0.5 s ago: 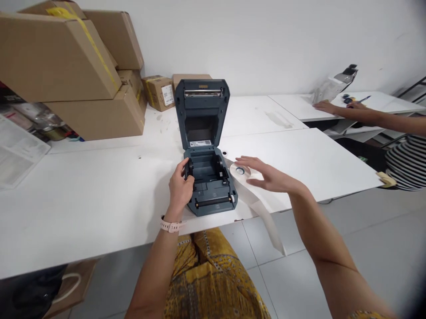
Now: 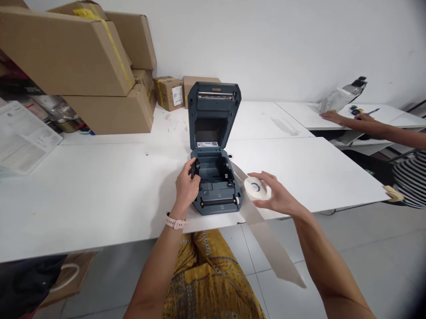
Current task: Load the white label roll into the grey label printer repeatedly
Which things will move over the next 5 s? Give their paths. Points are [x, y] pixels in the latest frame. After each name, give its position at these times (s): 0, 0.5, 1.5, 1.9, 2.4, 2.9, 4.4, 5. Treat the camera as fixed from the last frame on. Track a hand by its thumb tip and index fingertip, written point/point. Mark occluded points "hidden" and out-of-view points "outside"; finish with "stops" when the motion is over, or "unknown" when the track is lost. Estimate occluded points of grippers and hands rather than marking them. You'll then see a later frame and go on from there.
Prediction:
grey label printer: [214, 155] [214, 147] [211, 150] [212, 150] [212, 155] [212, 159] [216, 177] [221, 173]
large white label roll: [256, 188] [218, 162] [210, 173] stops
left hand: [197, 177]/[196, 158] [197, 177]/[194, 158] [196, 178]/[186, 154] [196, 178]/[185, 155] [196, 178]/[191, 156] [197, 176]/[191, 159] [189, 202]/[191, 191] [217, 224]/[220, 234]
right hand: [254, 199]/[249, 175] [223, 173]/[204, 144] [212, 186]/[192, 155] [210, 187]/[190, 159] [211, 91]/[207, 74] [229, 99]/[214, 98] [235, 207]/[230, 191] [242, 213]/[237, 194]

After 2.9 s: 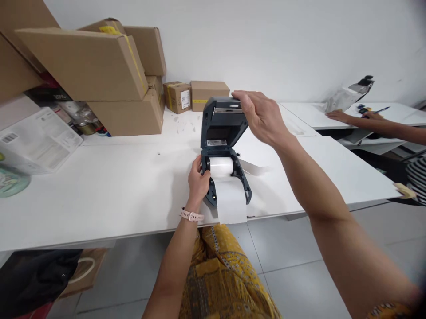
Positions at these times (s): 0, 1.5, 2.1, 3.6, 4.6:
grey label printer: [224, 155] [227, 172] [233, 168] [229, 165] [230, 173]
left hand: [208, 172]/[202, 157] [202, 196]/[203, 187] [229, 215]/[232, 226] [203, 207]/[199, 195] [210, 206]/[204, 184]
right hand: [243, 100]/[227, 99] [246, 200]/[241, 184] [254, 204]/[249, 186] [229, 188]/[229, 181] [258, 191]/[250, 174]

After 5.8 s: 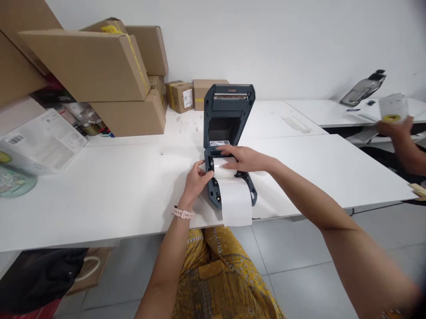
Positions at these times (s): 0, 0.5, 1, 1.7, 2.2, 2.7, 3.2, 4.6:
large white label roll: [225, 167] [229, 164] [267, 178] [260, 175] stops
small white paper roll: [243, 155] [243, 155] [243, 155] [243, 156] [244, 156] [236, 164] [226, 173] [225, 171]
left hand: [212, 172]/[205, 161] [211, 174]/[210, 158] [212, 173]/[213, 158] [213, 173]/[211, 158] [212, 173]/[211, 158] [211, 173]/[212, 158] [212, 172]/[207, 156] [217, 172]/[210, 151]
right hand: [225, 165]/[217, 151] [238, 177]/[216, 150] [259, 189]/[261, 167] [246, 161]/[238, 153] [243, 164]/[236, 157] unknown

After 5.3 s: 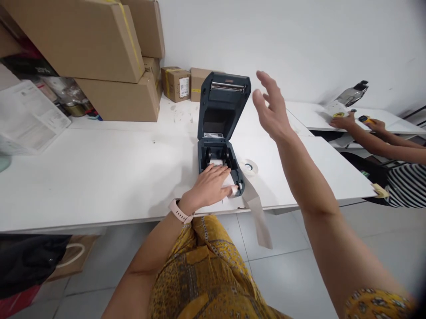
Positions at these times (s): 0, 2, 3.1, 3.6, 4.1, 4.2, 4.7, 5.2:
grey label printer: [220, 140] [230, 173] [224, 162] [228, 160] [222, 145] stops
small white paper roll: [216, 162] [216, 162] [216, 162] [216, 162] [216, 162] [216, 162] [218, 165] [250, 131]
right hand: [255, 97]/[252, 75] [242, 191]/[226, 175] [233, 180]/[228, 171] [256, 157]/[259, 127] [239, 100]/[245, 74] [227, 129]/[219, 123] [217, 167]/[206, 160] [246, 136]/[247, 123]

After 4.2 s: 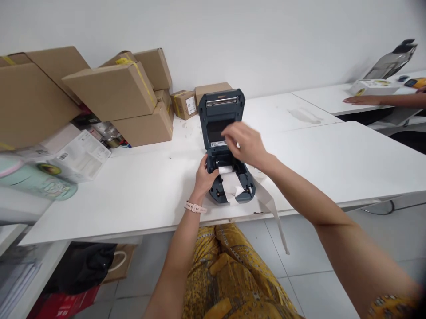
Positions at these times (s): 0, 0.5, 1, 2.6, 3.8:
large white label roll: [258, 170] [258, 170] [258, 170] hidden [224, 166]
small white paper roll: [225, 169] [227, 170] [254, 133] [246, 148] [246, 148]
left hand: [217, 169]/[208, 153] [213, 172]/[207, 151] [213, 172]/[209, 153] [212, 172]/[209, 154] [211, 171]/[220, 160]
right hand: [225, 137]/[218, 133] [226, 173]/[215, 167] [251, 138]/[251, 125] unknown

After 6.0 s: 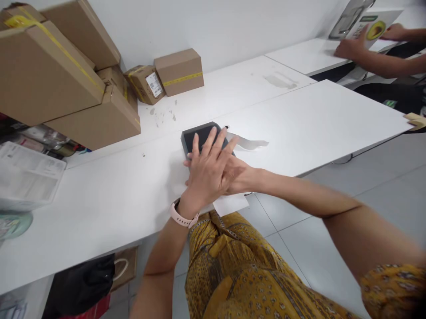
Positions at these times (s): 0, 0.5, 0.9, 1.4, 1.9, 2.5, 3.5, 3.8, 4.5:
grey label printer: hidden [208, 163] [208, 163] [207, 160] [206, 159] [210, 159] [200, 137] [203, 137] [204, 136]
large white label roll: hidden hidden hidden hidden hidden hidden [206, 154] [206, 154] [216, 138]

